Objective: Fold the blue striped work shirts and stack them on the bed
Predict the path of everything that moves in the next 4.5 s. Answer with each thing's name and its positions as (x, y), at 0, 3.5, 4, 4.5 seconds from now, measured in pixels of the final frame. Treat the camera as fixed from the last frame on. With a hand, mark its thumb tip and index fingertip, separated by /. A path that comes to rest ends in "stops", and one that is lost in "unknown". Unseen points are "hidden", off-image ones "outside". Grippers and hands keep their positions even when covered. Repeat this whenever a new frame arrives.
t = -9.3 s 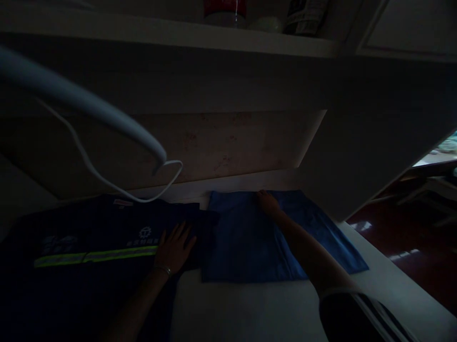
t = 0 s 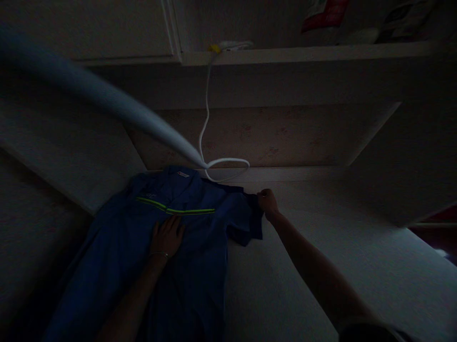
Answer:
navy work shirt with wide reflective stripe: (255, 219) (191, 249) stops
lighter blue work shirt with thin green stripe: (154, 266) (154, 266) (150, 270) (208, 281)
left hand: (184, 227)/(182, 218) (231, 294)/(226, 280) (206, 307)/(212, 300) (306, 312)/(314, 317)
right hand: (258, 192)/(258, 191) (309, 239)/(303, 235) (249, 205)/(249, 204) (303, 178)/(297, 179)

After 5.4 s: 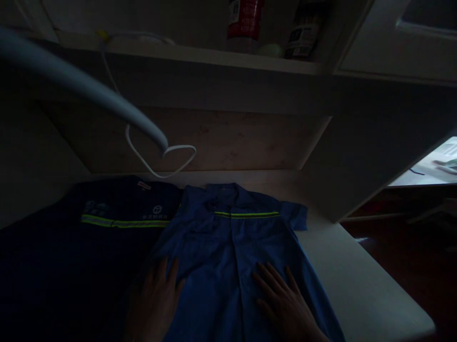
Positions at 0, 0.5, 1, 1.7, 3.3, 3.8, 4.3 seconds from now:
lighter blue work shirt with thin green stripe: (236, 271) (249, 272) (251, 272) (242, 277) (242, 271) (242, 280) (242, 272)
right hand: (262, 303)/(253, 276) (283, 293)/(271, 272) (221, 289)/(213, 284) (220, 287)/(216, 290) unknown

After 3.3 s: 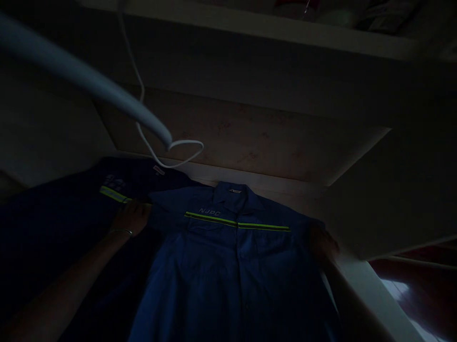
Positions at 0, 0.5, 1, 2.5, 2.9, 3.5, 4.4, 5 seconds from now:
lighter blue work shirt with thin green stripe: (236, 280) (234, 290) (235, 285) (237, 279) hidden hidden (235, 276) (236, 274)
left hand: (147, 213)/(148, 208) (158, 216)/(155, 213) (159, 196)/(160, 194) (190, 238)/(194, 225) stops

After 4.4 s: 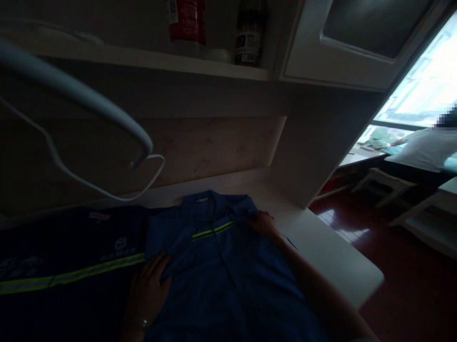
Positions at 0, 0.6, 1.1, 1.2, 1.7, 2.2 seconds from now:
left hand: (168, 273)/(169, 257) (167, 274)/(169, 257) (168, 274)/(170, 257) (167, 274)/(170, 257) (167, 274)/(171, 257) (193, 237)/(190, 226)
right hand: (248, 219)/(253, 222) (260, 230)/(256, 230) (249, 219)/(246, 217) (247, 221)/(246, 222) (231, 225)/(233, 230) (228, 213)/(226, 206)

